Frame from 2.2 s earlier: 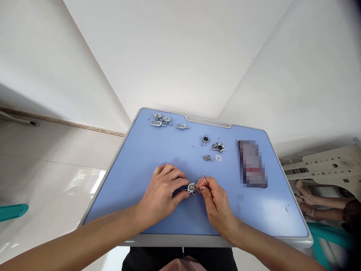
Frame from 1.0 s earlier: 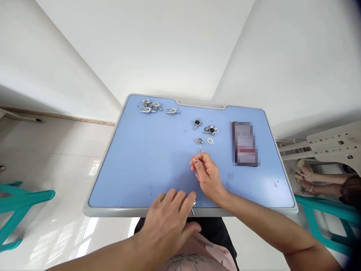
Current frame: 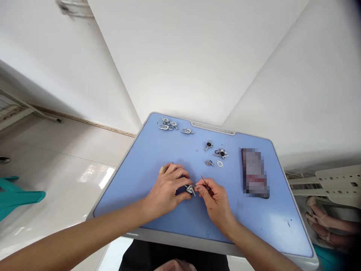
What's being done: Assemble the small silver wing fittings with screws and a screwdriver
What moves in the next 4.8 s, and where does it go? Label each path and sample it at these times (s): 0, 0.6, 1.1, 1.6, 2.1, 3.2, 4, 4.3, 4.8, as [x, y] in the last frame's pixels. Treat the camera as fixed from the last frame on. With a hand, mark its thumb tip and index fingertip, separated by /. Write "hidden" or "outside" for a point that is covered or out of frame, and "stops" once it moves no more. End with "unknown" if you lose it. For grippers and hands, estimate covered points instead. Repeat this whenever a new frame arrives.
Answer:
small clear-handled screwdriver: [205, 183] [202, 185] [195, 191] [195, 188] [200, 183] [215, 189] [202, 188] stops
left hand: [191, 192]/[193, 186] [191, 188]/[193, 189] [190, 187]/[190, 187] [188, 183]/[188, 188] [189, 184]/[188, 188] [194, 191]/[197, 188] [192, 188]/[194, 190] stops
right hand: [198, 185]/[196, 191] [196, 186]/[195, 193] [190, 189]/[188, 191] [191, 185]/[190, 189] [192, 184]/[195, 181] [218, 193]/[210, 189] [212, 190]/[202, 192] stops

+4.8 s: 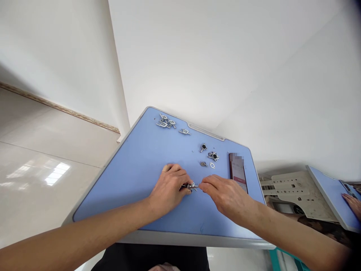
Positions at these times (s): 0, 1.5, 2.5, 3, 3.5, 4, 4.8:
small clear-handled screwdriver: [200, 187] [194, 188] [197, 187] [194, 189] [192, 192] [193, 188] [192, 194]
left hand: [189, 187]/[191, 188] [188, 185]/[189, 188] [191, 187]/[189, 191] [186, 186]/[186, 194] [189, 188]/[189, 187] stops
right hand: [211, 188]/[200, 191] [202, 192]/[197, 199] [202, 186]/[204, 187] [200, 196]/[197, 201] [203, 200]/[200, 199] [203, 194]/[199, 192] [193, 196]/[193, 206]

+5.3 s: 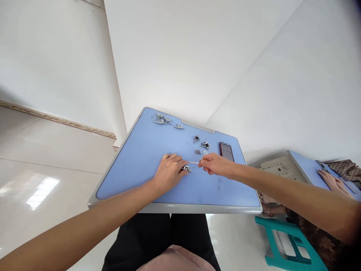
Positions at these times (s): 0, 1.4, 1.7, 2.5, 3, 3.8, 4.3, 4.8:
small clear-handled screwdriver: [198, 163] [198, 167] [197, 166] [196, 165] [196, 165] [193, 167] [197, 169] [194, 170]
right hand: [200, 165]/[201, 168] [202, 168]/[202, 171] [203, 165]/[201, 167] [204, 167]/[197, 171] [207, 161]/[203, 166] [189, 169]/[191, 176] [201, 170]/[197, 169] [198, 171]/[196, 174]

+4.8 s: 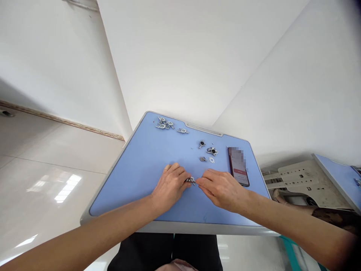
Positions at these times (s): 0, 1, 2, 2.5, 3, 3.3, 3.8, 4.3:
silver wing fitting: [191, 180] [192, 180] [186, 176] [184, 175] [183, 176] [185, 176] stops
small clear-handled screwdriver: [197, 182] [198, 178] [197, 171] [192, 165] [195, 173] [204, 175] [201, 172] [197, 171]
left hand: [190, 181]/[190, 181] [190, 181]/[188, 182] [179, 174]/[186, 174] [179, 174]/[183, 174] [175, 177]/[186, 173] [184, 180]/[185, 175] [186, 177]/[186, 174] [187, 178]/[188, 175]
right hand: [202, 185]/[200, 187] [200, 181]/[198, 181] [197, 165]/[201, 176] [188, 161]/[196, 164] [194, 171]/[198, 173] [196, 177]/[202, 179] [201, 171]/[202, 174] [202, 172]/[197, 174]

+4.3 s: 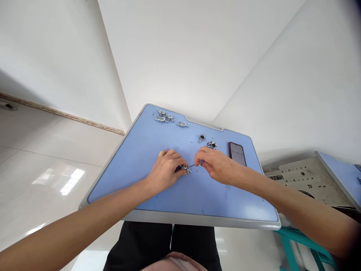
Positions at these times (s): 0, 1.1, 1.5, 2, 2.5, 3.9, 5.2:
small clear-handled screwdriver: [197, 164] [199, 161] [201, 161] [201, 161] [207, 163] [200, 167] [200, 167]
right hand: [202, 165]/[197, 166] [201, 160]/[198, 155] [204, 162]/[202, 151] [205, 163]/[199, 157] [207, 167]/[205, 151] [209, 169]/[202, 169] [224, 165]/[206, 171]

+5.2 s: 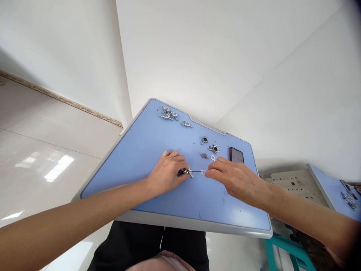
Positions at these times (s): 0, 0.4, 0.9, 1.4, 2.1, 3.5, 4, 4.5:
small clear-handled screwdriver: [202, 172] [201, 171] [201, 167] [200, 168] [203, 169] [210, 187] [207, 184] [205, 182]
right hand: [227, 172]/[208, 176] [204, 174]/[216, 174] [213, 168]/[205, 167] [204, 167]/[213, 166] [206, 168]/[207, 166] [203, 172]/[208, 177] [194, 173]/[193, 170] [200, 169]/[197, 171]

